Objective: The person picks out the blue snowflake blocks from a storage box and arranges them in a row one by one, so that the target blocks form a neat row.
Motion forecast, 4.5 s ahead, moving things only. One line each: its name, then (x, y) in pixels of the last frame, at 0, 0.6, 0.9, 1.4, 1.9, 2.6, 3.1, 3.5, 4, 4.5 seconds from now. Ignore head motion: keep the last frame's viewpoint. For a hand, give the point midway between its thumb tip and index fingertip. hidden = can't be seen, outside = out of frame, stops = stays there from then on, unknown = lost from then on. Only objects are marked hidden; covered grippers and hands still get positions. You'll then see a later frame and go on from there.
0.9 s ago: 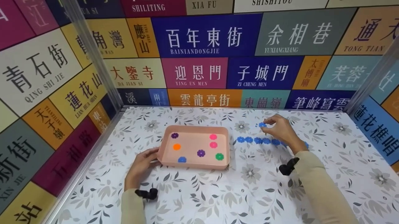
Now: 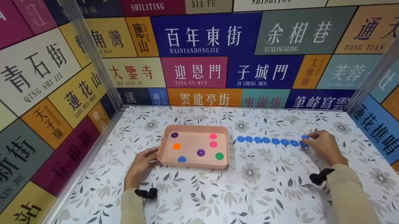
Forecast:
blue snowflake block: (305, 138) (312, 144) stops
right hand: (308, 136) (315, 142) (312, 135) (282, 115) (238, 129) (199, 143) (188, 150) (186, 153) stops

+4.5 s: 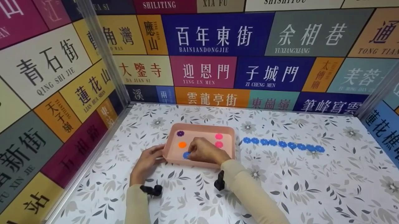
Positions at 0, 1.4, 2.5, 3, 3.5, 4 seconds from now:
blue snowflake block: (186, 155) (188, 153) (188, 153) (194, 148) (210, 141) (234, 136)
right hand: (192, 154) (192, 151) (192, 151) (198, 146) (215, 139) (238, 135)

